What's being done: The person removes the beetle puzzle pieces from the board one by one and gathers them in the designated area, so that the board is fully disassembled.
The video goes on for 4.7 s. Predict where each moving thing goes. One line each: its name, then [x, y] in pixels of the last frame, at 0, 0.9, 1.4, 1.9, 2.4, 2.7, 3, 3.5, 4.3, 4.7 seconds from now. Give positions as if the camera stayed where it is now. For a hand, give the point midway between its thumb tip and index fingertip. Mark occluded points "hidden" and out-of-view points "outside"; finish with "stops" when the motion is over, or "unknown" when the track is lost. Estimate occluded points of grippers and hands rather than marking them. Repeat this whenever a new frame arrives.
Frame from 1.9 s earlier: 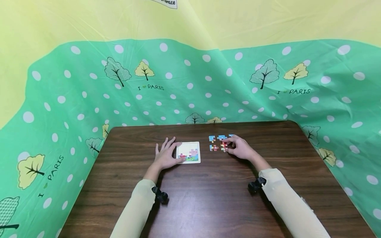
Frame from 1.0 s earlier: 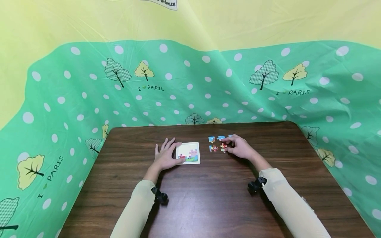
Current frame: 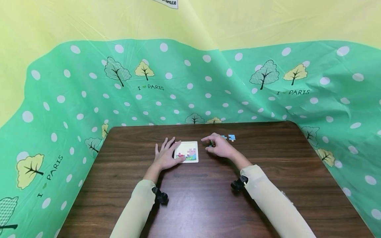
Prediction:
right hand: [210, 145] [193, 149] [193, 151] [193, 152] [193, 152] [193, 152] [193, 152] [194, 151] stops

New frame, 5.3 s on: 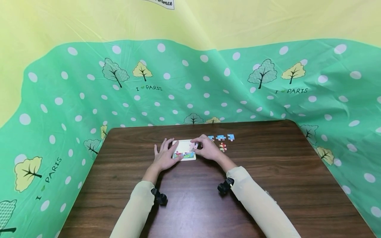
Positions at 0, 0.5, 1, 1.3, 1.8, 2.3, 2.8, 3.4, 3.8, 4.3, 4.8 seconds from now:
pink puzzle piece: [193, 145] [199, 144] [205, 142] [208, 144] [208, 144] [208, 143] [208, 143] [214, 142] [220, 141] [229, 142] [233, 145]
right hand: [197, 147] [204, 144] [210, 143] [213, 143] [214, 144] [213, 144] [214, 144] [219, 143] [226, 142] [236, 143] [239, 146]

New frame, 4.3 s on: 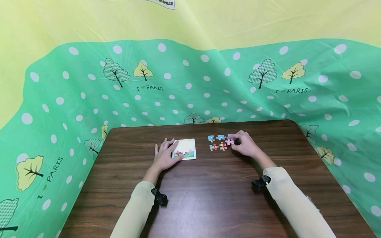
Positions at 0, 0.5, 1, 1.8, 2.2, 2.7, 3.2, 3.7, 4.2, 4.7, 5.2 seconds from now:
right hand: [236, 142] [240, 145] [239, 147] [238, 144] [233, 143] [223, 142] [213, 142] [202, 144] [194, 147] [188, 150] [187, 152]

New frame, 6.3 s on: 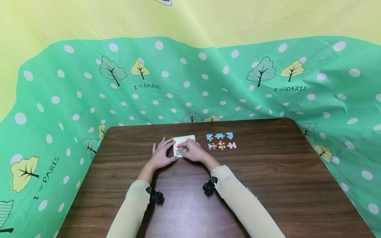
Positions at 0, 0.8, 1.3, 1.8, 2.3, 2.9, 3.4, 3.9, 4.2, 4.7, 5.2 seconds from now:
red and blue corner puzzle piece: [180, 151] [180, 151] [180, 151] [180, 151] [181, 150] [182, 148] [187, 146] [193, 145] [197, 145] [205, 146] [211, 149]
right hand: [185, 152] [187, 151] [186, 151] [185, 152] [185, 151] [187, 149] [191, 148] [198, 146] [202, 146] [210, 147] [217, 149]

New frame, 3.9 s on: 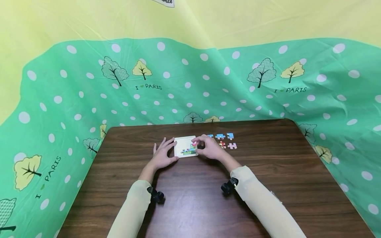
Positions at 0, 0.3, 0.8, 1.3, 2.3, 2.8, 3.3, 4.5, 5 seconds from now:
red and blue corner puzzle piece: [194, 145] [197, 145] [206, 146] [211, 149] [215, 156] stops
right hand: [199, 147] [203, 146] [211, 147] [217, 149] [220, 157] [220, 156] [220, 156] [205, 147] [198, 147]

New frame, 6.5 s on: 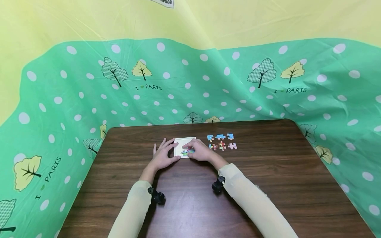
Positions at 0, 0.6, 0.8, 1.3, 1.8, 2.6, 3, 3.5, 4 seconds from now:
green edge puzzle piece: [185, 153] [185, 153] [186, 153] [185, 153] [185, 153] [186, 150] [188, 149] [195, 148] [202, 147]
right hand: [191, 152] [191, 154] [191, 153] [191, 153] [190, 153] [191, 151] [193, 151] [200, 149] [207, 148]

